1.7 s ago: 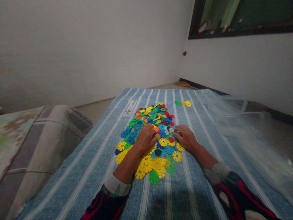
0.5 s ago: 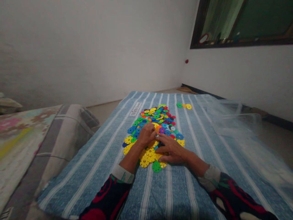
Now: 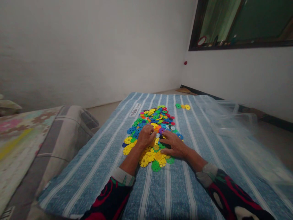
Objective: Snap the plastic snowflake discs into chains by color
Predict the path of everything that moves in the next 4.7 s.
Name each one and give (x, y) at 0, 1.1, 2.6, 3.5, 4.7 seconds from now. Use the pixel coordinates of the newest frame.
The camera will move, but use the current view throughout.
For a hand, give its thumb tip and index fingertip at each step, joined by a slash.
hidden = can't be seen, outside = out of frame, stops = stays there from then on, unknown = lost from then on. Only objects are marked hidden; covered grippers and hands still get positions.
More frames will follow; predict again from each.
left hand: (155, 132)/(154, 135) (156, 145)/(155, 147) (163, 142)/(165, 144) (159, 148)/(159, 149) (169, 159)/(170, 148)
right hand: (161, 154)/(159, 143) (166, 162)/(167, 154) (167, 142)/(167, 144) (167, 141)/(167, 143) (171, 136)/(171, 138)

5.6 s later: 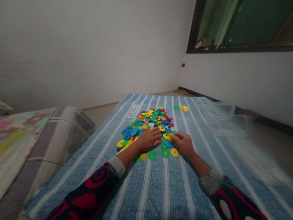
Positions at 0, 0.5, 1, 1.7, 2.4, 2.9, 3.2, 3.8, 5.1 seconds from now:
small dark yellow snowflake disc: (171, 137) (171, 135) (179, 126) (179, 106) (178, 106) (178, 106) stops
left hand: (161, 142)/(163, 138) (160, 130)/(159, 128) (181, 159)/(180, 149) (172, 148)/(172, 142) (169, 146)/(170, 140) (169, 146)/(170, 140) (168, 146)/(170, 140) (167, 144)/(170, 139) (165, 139)/(164, 140)
right hand: (171, 136)/(171, 138) (171, 135)/(172, 137) (180, 126)/(180, 128) (181, 108)/(180, 109) (180, 108)/(178, 108) (182, 108)/(180, 109) (184, 106)/(183, 106) (177, 121)/(174, 121) (178, 134)/(175, 134)

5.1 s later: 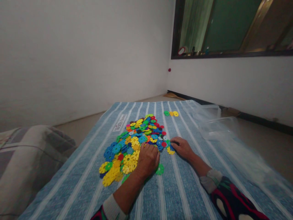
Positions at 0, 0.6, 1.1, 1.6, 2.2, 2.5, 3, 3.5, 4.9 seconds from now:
yellow snowflake disc: (171, 150) (171, 150) (171, 150) (171, 150) (171, 150) (169, 150) (165, 151) (167, 144) (177, 116)
left hand: (159, 152)/(158, 153) (162, 159)/(160, 159) (152, 147)/(150, 151) (140, 146)/(140, 147) (145, 153)/(144, 151) (146, 152)/(144, 152) (148, 146)/(144, 151) (143, 142)/(142, 147) (142, 144)/(145, 144)
right hand: (172, 144)/(169, 144) (171, 148)/(170, 146) (171, 149)/(170, 147) (172, 155)/(169, 147) (173, 156)/(169, 149) (170, 154)/(168, 150) (167, 150)/(164, 152) (169, 143)/(168, 147) (180, 118)/(178, 118)

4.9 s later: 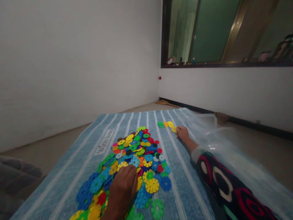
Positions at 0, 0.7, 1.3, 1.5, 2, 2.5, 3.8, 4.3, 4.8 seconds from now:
yellow snowflake disc: (138, 170) (138, 169) (138, 168) (138, 169) (143, 174) (168, 131) (171, 125) stops
left hand: (135, 173)/(138, 172) (134, 174)/(138, 172) (135, 173)/(138, 171) (136, 172)/(138, 169) (142, 176)/(145, 170) (139, 174)/(140, 171) (138, 175)/(140, 173) (138, 175)/(140, 173) (144, 178)/(145, 177)
right hand: (177, 130)/(174, 130) (175, 127)/(173, 128) (172, 136)/(170, 133) (168, 141)/(165, 141) (145, 171)/(142, 173) (172, 132)/(169, 131) (171, 129)/(173, 126) (172, 129)/(173, 125) (171, 140)/(169, 138)

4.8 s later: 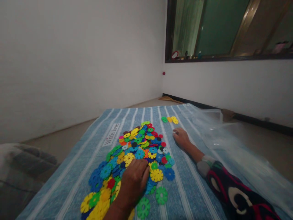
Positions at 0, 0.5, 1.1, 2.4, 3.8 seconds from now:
yellow snowflake disc: (157, 175) (159, 173) (157, 164) (175, 120) (174, 120)
left hand: (148, 167)/(150, 166) (158, 178)/(157, 176) (155, 169)/(154, 172) (150, 168)/(153, 167) (149, 168)/(152, 166)
right hand: (174, 134)/(172, 132) (164, 152)/(162, 154) (160, 168)/(164, 168) (178, 121)/(177, 121) (173, 124)/(178, 122)

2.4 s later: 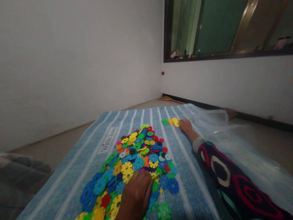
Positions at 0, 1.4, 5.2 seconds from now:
right hand: (180, 123)/(178, 123) (174, 126)/(179, 123) unknown

